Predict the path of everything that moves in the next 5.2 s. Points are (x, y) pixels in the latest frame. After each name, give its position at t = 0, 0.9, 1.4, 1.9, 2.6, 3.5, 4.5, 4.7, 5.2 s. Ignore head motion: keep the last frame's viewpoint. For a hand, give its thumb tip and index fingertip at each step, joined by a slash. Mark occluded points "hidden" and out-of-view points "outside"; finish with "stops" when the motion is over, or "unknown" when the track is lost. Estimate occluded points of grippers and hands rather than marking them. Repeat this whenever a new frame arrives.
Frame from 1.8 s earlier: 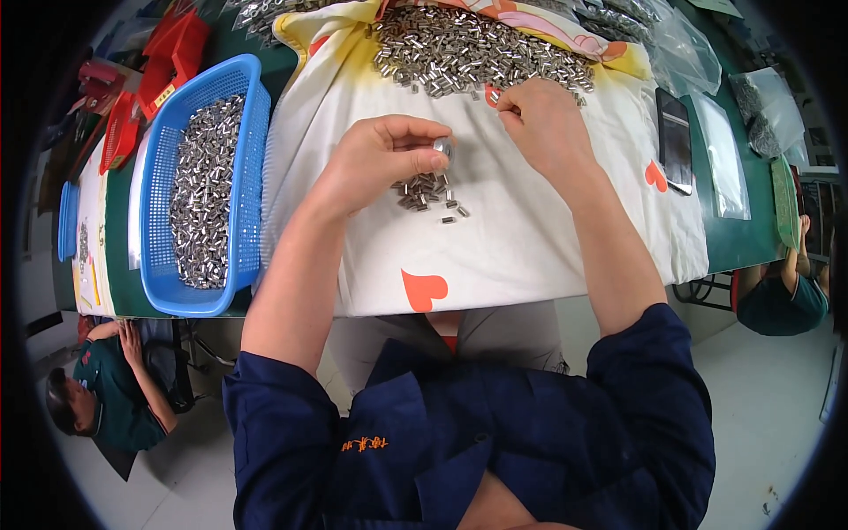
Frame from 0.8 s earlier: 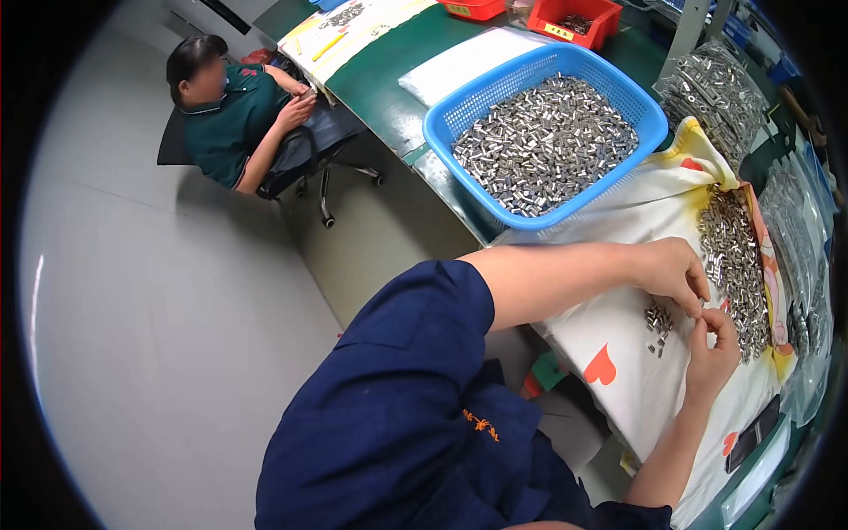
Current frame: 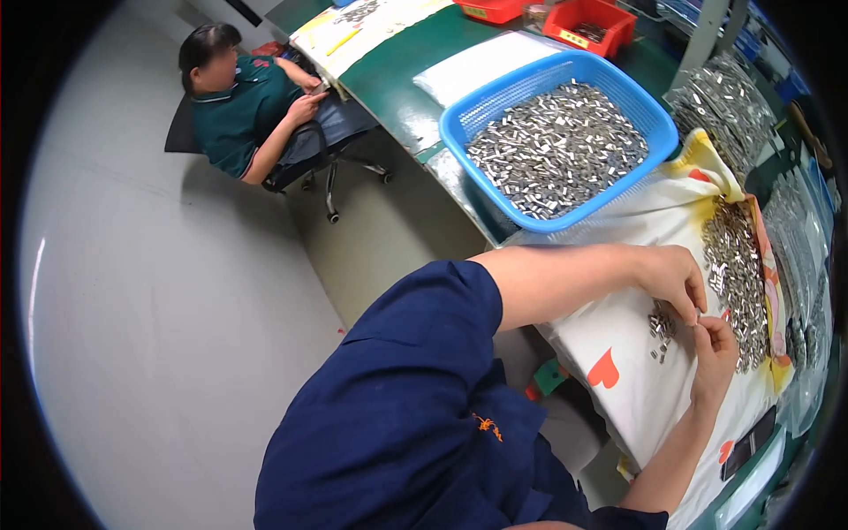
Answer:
round steel ring gauge: (698, 315) (680, 304) (687, 298) (695, 309) (700, 326) (705, 424) (712, 401) (709, 397) (709, 407)
small metal pin: hidden (687, 310) (695, 306) hidden hidden hidden (712, 424) (709, 424) hidden
left hand: (688, 324)/(696, 310) (679, 307)/(687, 299) (685, 298)/(694, 290) (690, 317)/(702, 297) (698, 323)/(706, 317) (701, 428)/(712, 414) (701, 413)/(723, 391) (705, 405)/(722, 385) (713, 402)/(719, 394)
right hand: (698, 328)/(699, 323) (684, 318)/(687, 312) (693, 315)/(699, 311) (695, 313)/(689, 319) (713, 319)/(693, 324) (714, 426)/(695, 426) (710, 428)/(716, 409) (708, 427)/(713, 411) (707, 440)/(717, 427)

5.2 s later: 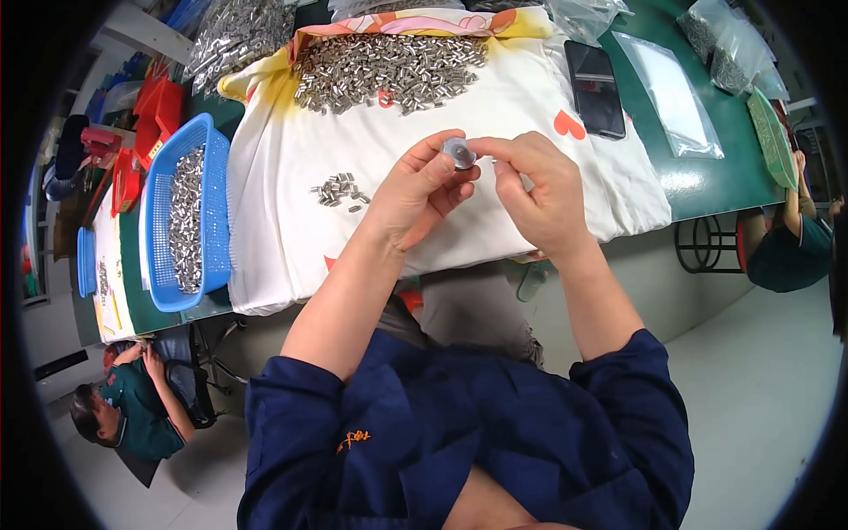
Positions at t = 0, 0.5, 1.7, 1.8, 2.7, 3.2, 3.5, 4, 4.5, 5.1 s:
round steel ring gauge: (458, 154) (453, 155) (322, 136) (341, 139) (344, 155) (346, 161) (341, 161) (339, 146) (348, 135) (354, 137)
left hand: (442, 152)/(458, 133) (449, 153)/(457, 136) (316, 142)/(320, 119) (334, 147)/(339, 124) (343, 167)/(344, 140) (341, 171)/(347, 145) (333, 172)/(340, 143) (331, 160)/(338, 135) (350, 152)/(352, 127) (353, 157)/(357, 130)
right hand: (503, 168)/(484, 151) (496, 164)/(485, 149) (476, 91)/(478, 91) (477, 92)/(479, 90) (353, 150)/(348, 146) (353, 152)/(348, 148) (347, 147)/(340, 140) (349, 150)/(330, 144) (370, 138)/(363, 135) (374, 140)/(373, 138)

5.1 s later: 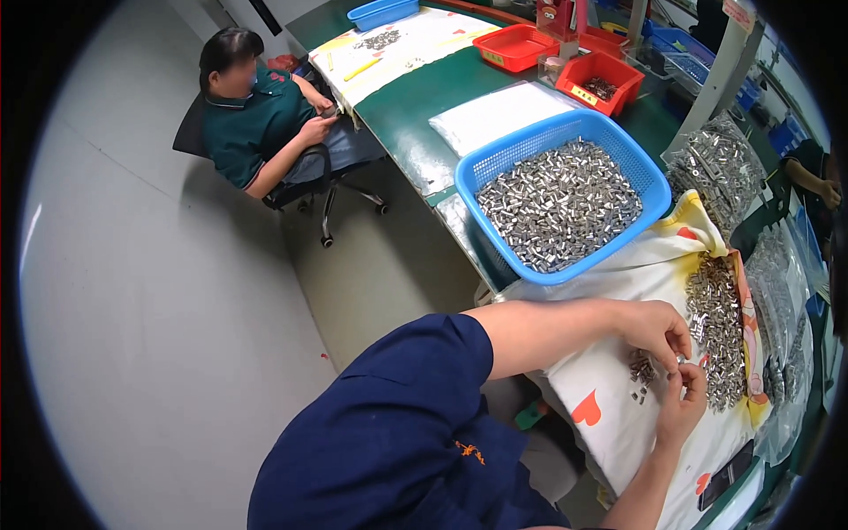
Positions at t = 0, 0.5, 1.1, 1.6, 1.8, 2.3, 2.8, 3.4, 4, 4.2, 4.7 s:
round steel ring gauge: (680, 362) (686, 343) (678, 350) (678, 354) (685, 346) (675, 320) (677, 320) (678, 330) (683, 339) (678, 339) (676, 348)
small metal pin: hidden hidden hidden hidden hidden hidden hidden hidden hidden (699, 344) (680, 354)
left hand: (668, 371)/(682, 357) (678, 334)/(689, 327) (674, 345)/(689, 335) (673, 353)/(690, 340) (677, 344)/(696, 329) (671, 314)/(687, 302) (674, 317)/(685, 305) (674, 327)/(690, 317) (678, 339)/(693, 326) (673, 342)/(689, 327) (669, 354)/(684, 339)
right hand: (676, 373)/(677, 371) (684, 371)/(688, 363) (677, 377)/(688, 359) (678, 376)/(686, 364) (692, 374)/(700, 362) (683, 365)/(688, 354) (691, 468)/(692, 467) (706, 406)/(709, 402) (704, 402)/(706, 399) (698, 364)/(702, 356) (685, 365)/(687, 361)

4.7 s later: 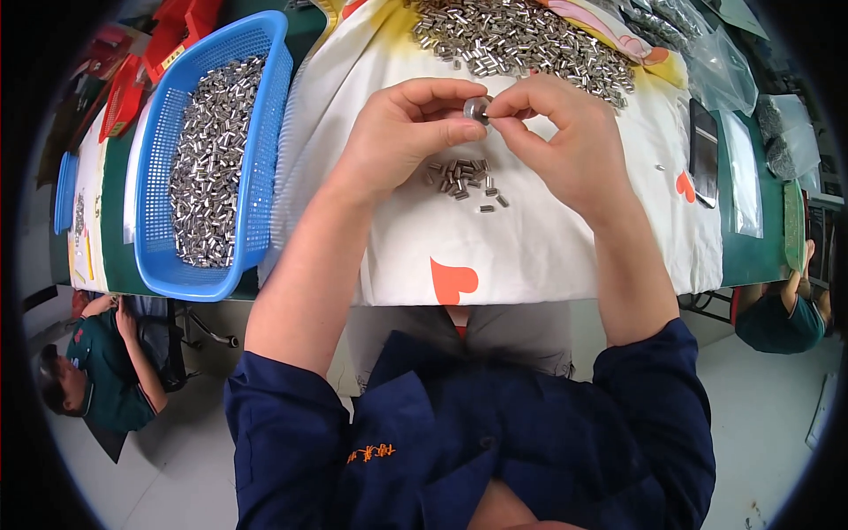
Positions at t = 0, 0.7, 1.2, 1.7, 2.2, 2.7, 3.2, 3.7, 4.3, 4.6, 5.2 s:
round steel ring gauge: (477, 111) (474, 121) (478, 133) (444, 111) (453, 105) (450, 113) (462, 109) (473, 125) (475, 141) (467, 119) (471, 125)
small metal pin: hidden hidden hidden hidden hidden hidden hidden hidden (524, 86) (479, 118) hidden
left hand: (474, 127)/(479, 90) (470, 129)/(475, 100) (474, 138)/(482, 110) (442, 119)/(449, 89) (443, 110)/(454, 83) (440, 117)/(450, 91) (456, 117)/(462, 90) (472, 138)/(479, 109) (474, 155)/(483, 124) (461, 130)/(464, 95) (468, 137)/(471, 106)
right hand: (509, 118)/(505, 111) (507, 119)/(499, 108) (492, 127)/(496, 125) (583, 87)/(570, 78) (660, 164)/(656, 159) (738, 100)/(741, 96) (743, 75)/(742, 65) (541, 85)/(542, 86) (533, 87)/(536, 86) (501, 126)/(495, 116) (498, 131)/(500, 126)

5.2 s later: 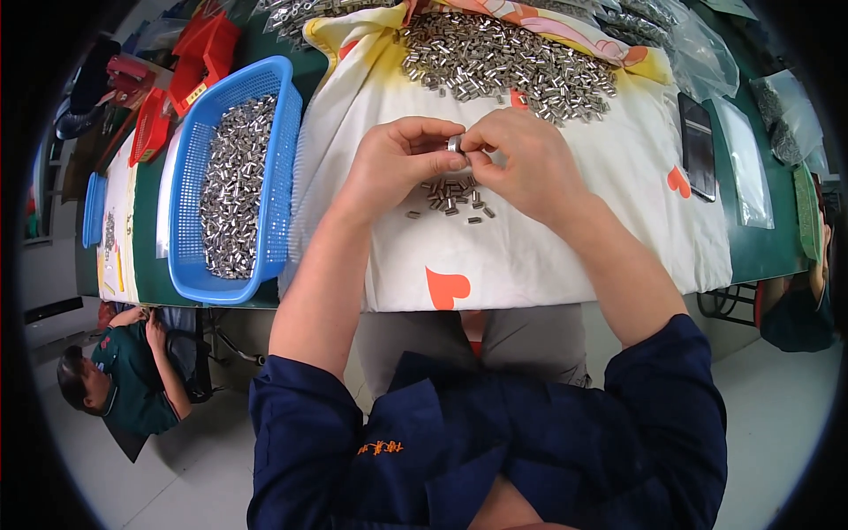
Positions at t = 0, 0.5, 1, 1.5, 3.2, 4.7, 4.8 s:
right hand: (478, 150)/(479, 145) (495, 120)/(494, 114) (502, 111)/(502, 109) (478, 140)/(468, 133) (495, 132)/(490, 124) (525, 104)/(528, 102) (523, 109)/(527, 105)

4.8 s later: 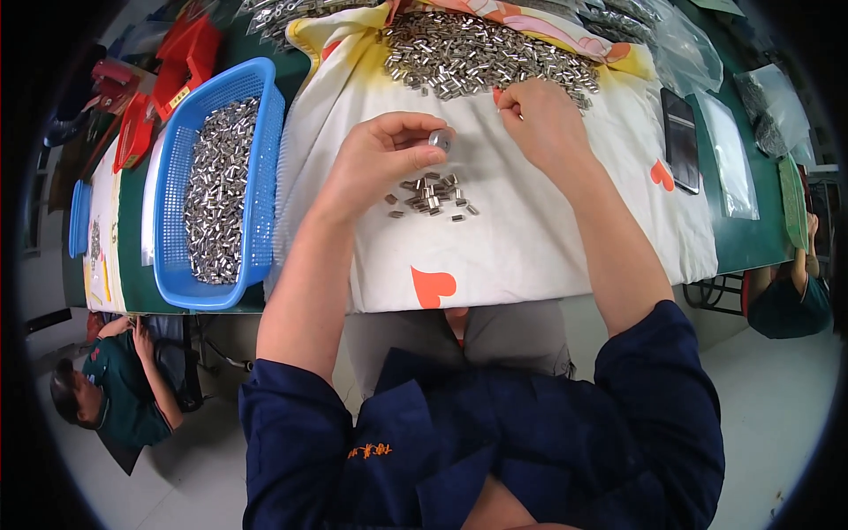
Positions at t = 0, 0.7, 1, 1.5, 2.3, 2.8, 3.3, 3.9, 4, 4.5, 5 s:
round steel ring gauge: (440, 143) (442, 143) (442, 146) (445, 151) (442, 146) (442, 143) (441, 140) (443, 145) (442, 147) (449, 148) (464, 167)
small metal pin: (519, 117) (476, 133) (450, 143) hidden hidden hidden hidden hidden hidden hidden hidden
small metal pin: hidden hidden hidden hidden (498, 125) (475, 133) (448, 144) (448, 145) (449, 147) hidden hidden
left hand: (438, 151)/(441, 124) (443, 152)/(440, 128) (441, 155)/(441, 130) (440, 160)/(446, 133) (440, 153)/(442, 131) (440, 151)/(442, 127) (439, 150)/(442, 126) (441, 152)/(441, 129) (444, 156)/(444, 132) (451, 159)/(453, 136) (467, 185)/(466, 159)
right hand: (506, 106)/(510, 102) (459, 147)/(458, 141) (460, 149)/(458, 138) (529, 123)/(531, 124) (507, 124)/(509, 127) (495, 128)/(496, 125) (464, 146)/(460, 139) (468, 147)/(464, 141) (467, 147)/(462, 140) (484, 97)/(480, 91) (496, 105)/(493, 98)

